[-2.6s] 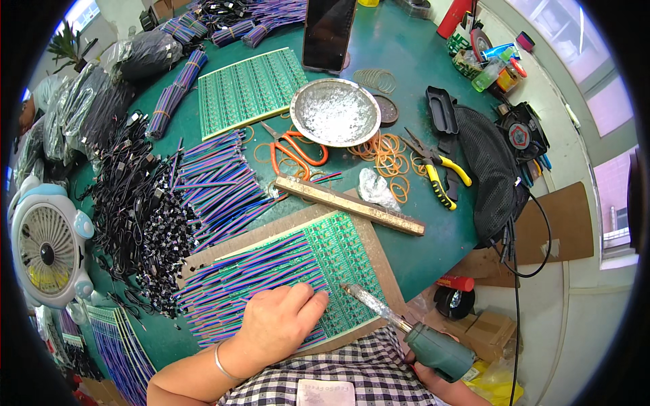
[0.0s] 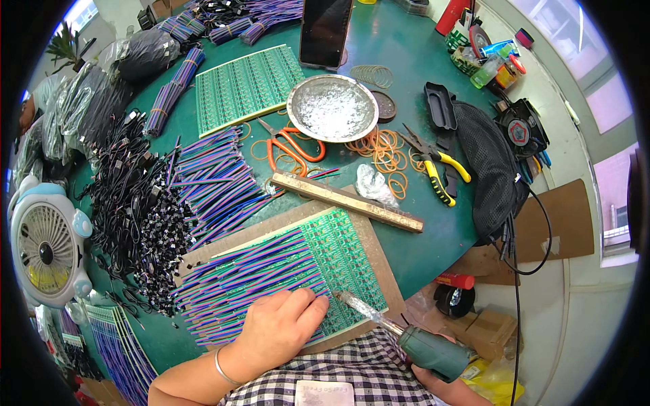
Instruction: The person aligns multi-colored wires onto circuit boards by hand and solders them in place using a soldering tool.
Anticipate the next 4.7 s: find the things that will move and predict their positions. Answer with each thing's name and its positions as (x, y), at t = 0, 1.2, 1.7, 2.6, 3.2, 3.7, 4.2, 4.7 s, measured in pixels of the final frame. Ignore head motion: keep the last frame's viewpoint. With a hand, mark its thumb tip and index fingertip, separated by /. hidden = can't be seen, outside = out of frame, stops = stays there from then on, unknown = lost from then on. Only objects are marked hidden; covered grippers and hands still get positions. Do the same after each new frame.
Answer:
green soldering gun: hidden hidden (420, 338) (417, 342) (436, 331) (445, 302) stops
small bunch of multi-colored wires: hidden hidden hidden hidden hidden hidden (196, 170) (172, 179)
left hand: (313, 316)/(322, 302) (312, 313)/(322, 299) (311, 314)/(322, 300) (311, 315)/(322, 302) (310, 315)/(320, 301) (217, 211)/(219, 193) (214, 182)/(219, 170) (180, 186)/(180, 167)

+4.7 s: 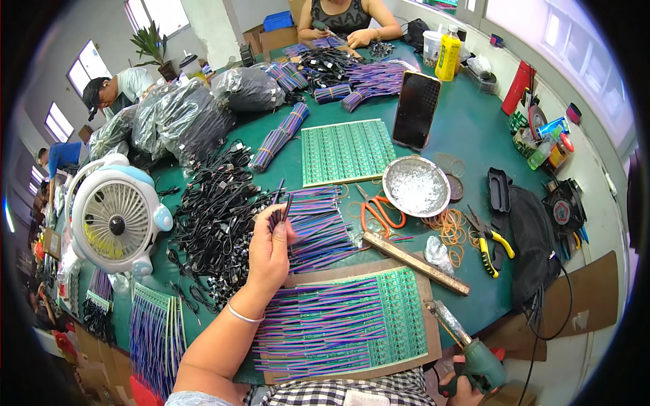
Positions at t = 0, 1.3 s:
green soldering gun: (474, 353) (484, 345)
small bunch of multi-colored wires: (279, 214) (302, 210)
left hand: (285, 222)/(287, 207) (321, 233)/(329, 223)

